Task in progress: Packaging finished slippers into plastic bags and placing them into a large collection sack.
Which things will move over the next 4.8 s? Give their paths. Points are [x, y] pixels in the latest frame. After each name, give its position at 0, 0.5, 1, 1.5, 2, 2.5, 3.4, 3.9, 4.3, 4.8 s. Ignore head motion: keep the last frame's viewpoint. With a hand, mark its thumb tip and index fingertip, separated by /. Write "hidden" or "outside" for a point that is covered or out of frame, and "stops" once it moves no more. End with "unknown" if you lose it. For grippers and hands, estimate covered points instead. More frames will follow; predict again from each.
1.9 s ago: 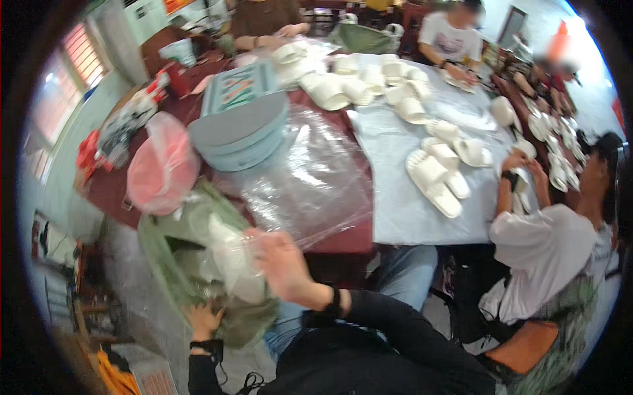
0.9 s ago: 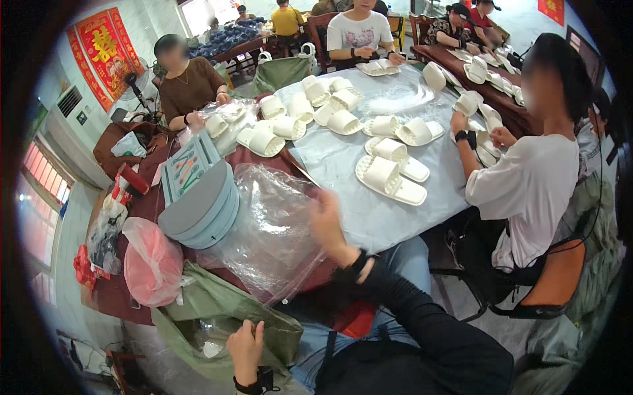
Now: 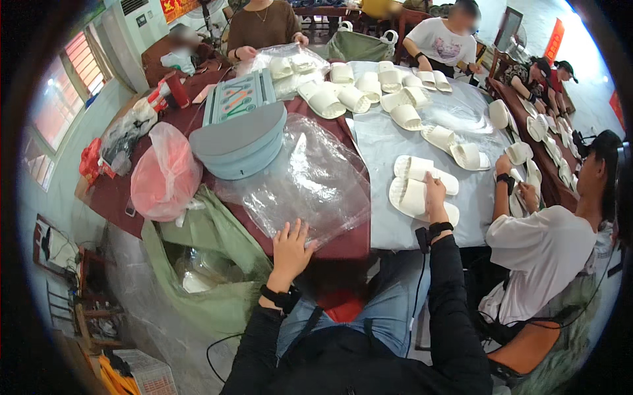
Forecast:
pair of white slippers: [423, 190] [372, 242] [365, 245] [332, 222] [322, 224] [314, 202] [213, 279] stops
clear plastic bag: [307, 183] [300, 186] [297, 188] [307, 199] [302, 208] [309, 193] [216, 281] stops
left hand: [313, 242]/[305, 224] [308, 230]/[305, 211] [326, 241]/[329, 224] [329, 240]/[330, 220] [310, 235]/[314, 220] [273, 257]/[261, 243] [272, 318]/[271, 319] [295, 293]/[286, 293] [321, 243]/[313, 225] [321, 243]/[313, 225]
right hand: [426, 174]/[425, 178] [387, 228]/[381, 228] [375, 233]/[360, 230] [341, 260]/[343, 229] [359, 262]/[355, 257] [358, 214]/[358, 200] [236, 287]/[228, 281] [270, 293]/[265, 292] [386, 186]/[389, 177] [439, 182]/[449, 172]

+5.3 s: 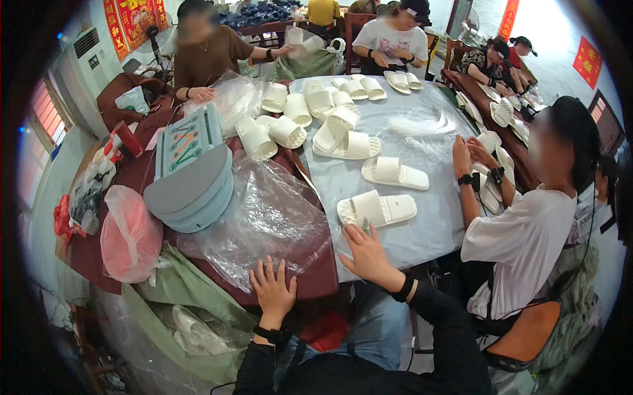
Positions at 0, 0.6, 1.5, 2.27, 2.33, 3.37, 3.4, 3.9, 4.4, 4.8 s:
white slipper: [376, 209] [371, 223] [359, 318] [305, 276] [295, 273] [181, 323] [181, 323] [196, 333] [193, 340] [203, 340]
white slipper: [395, 174] [395, 174] [327, 287] [322, 244] [319, 243] [179, 312] [180, 313] [188, 319] [194, 329] [198, 331]
clear plastic bag: [269, 222] [269, 222] [271, 226] [281, 245] [279, 244] [189, 307] [189, 307] [198, 323] [199, 334] [206, 336]
large green woven sack: [190, 314] [190, 314] [190, 314] [190, 314] [190, 314] [190, 314] [190, 314] [204, 328] [194, 322] [192, 317]
left hand: [294, 278]/[282, 262] [293, 279]/[282, 262] [267, 271]/[265, 263] [329, 307]/[335, 290] [336, 311]/[345, 295] [196, 351]/[199, 327] [206, 345]/[208, 317] [189, 334]/[179, 333] [150, 351]/[157, 345] [159, 333]/[157, 333]
right hand: [346, 247]/[352, 224] [366, 211]/[387, 193] [363, 281]/[353, 285] [352, 257]/[329, 251] [356, 254]/[321, 249] [260, 321]/[244, 321] [254, 322]/[238, 321] [251, 319]/[240, 315] [233, 332]/[222, 328] [252, 336]/[240, 332]

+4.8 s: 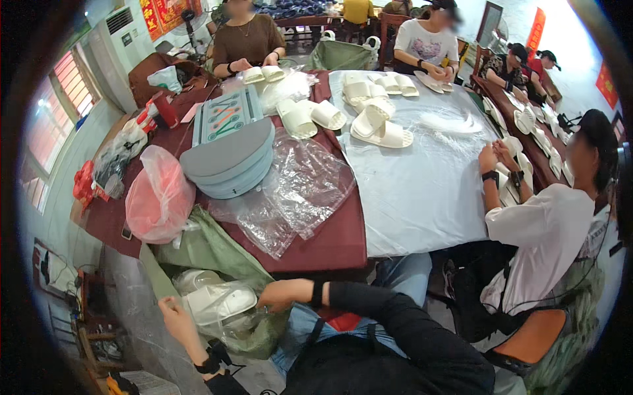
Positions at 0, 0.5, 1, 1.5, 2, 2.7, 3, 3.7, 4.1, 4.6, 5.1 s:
white slipper: [386, 135] [386, 135] [386, 135] [401, 142] [374, 144] [418, 202] [378, 223] [381, 219] [387, 218] [352, 216] [359, 215]
white slipper: [371, 118] [371, 118] [371, 118] [371, 118] [371, 118] [371, 118] [371, 118] [381, 176] [388, 184] [395, 208] [395, 206]
clear plastic bag: [302, 188] [302, 188] [302, 188] [302, 188] [302, 188] [305, 194] [304, 200] [299, 198] [306, 201] [313, 217] [308, 205]
left hand: [177, 292]/[173, 293] [331, 237]/[324, 219] [332, 240]/[325, 222] [331, 241]/[324, 223] [331, 238]/[322, 221] [319, 243]/[318, 233] [321, 256]/[316, 245] [288, 251]/[285, 230] [293, 255]/[292, 233] [280, 255]/[276, 245] [295, 252]/[292, 240]
right hand: [273, 305]/[260, 301] [389, 165]/[392, 153] [378, 155]/[384, 141] [385, 160]/[397, 149] [377, 167]/[377, 157] [429, 233]/[432, 220] [365, 230]/[370, 220] [387, 204]/[384, 184] [390, 203]/[390, 198] [375, 215]/[371, 210] [368, 225]/[376, 218]

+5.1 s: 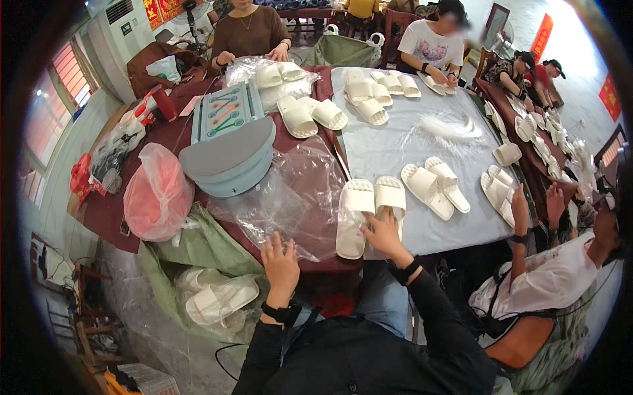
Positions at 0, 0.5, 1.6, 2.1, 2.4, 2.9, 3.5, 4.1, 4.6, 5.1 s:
white slipper: [354, 217] [405, 222] [346, 256] [329, 213] [314, 211] [288, 266] [211, 279] [196, 308] [205, 289] [181, 280]
white slipper: [390, 210] [412, 197] [360, 225] [366, 197] [345, 196] [295, 252] [196, 253] [190, 283] [203, 286] [196, 281]
clear plastic bag: [305, 205] [315, 201] [317, 191] [340, 193] [337, 209] [318, 253] [239, 253] [210, 299] [220, 292] [206, 288]
large green woven sack: [203, 272] [203, 272] [203, 272] [203, 272] [203, 272] [203, 272] [219, 294] [210, 286] [211, 284] [203, 286]
left hand: [291, 253]/[288, 240] [303, 248]/[302, 235] [335, 252]/[342, 228] [365, 287]/[383, 269] [363, 290]/[376, 266] [302, 236]/[326, 220] [189, 308]/[172, 306] [165, 316]/[166, 310] [240, 318]/[220, 284] [200, 305]/[183, 279]
right hand: [363, 227]/[371, 220] [404, 229]/[400, 216] [359, 258]/[353, 244] [342, 225]/[346, 218] [326, 221]/[328, 216] [349, 290]/[383, 247] [294, 248]/[290, 232] [238, 309]/[222, 306] [273, 327]/[252, 304] [282, 320]/[274, 319]

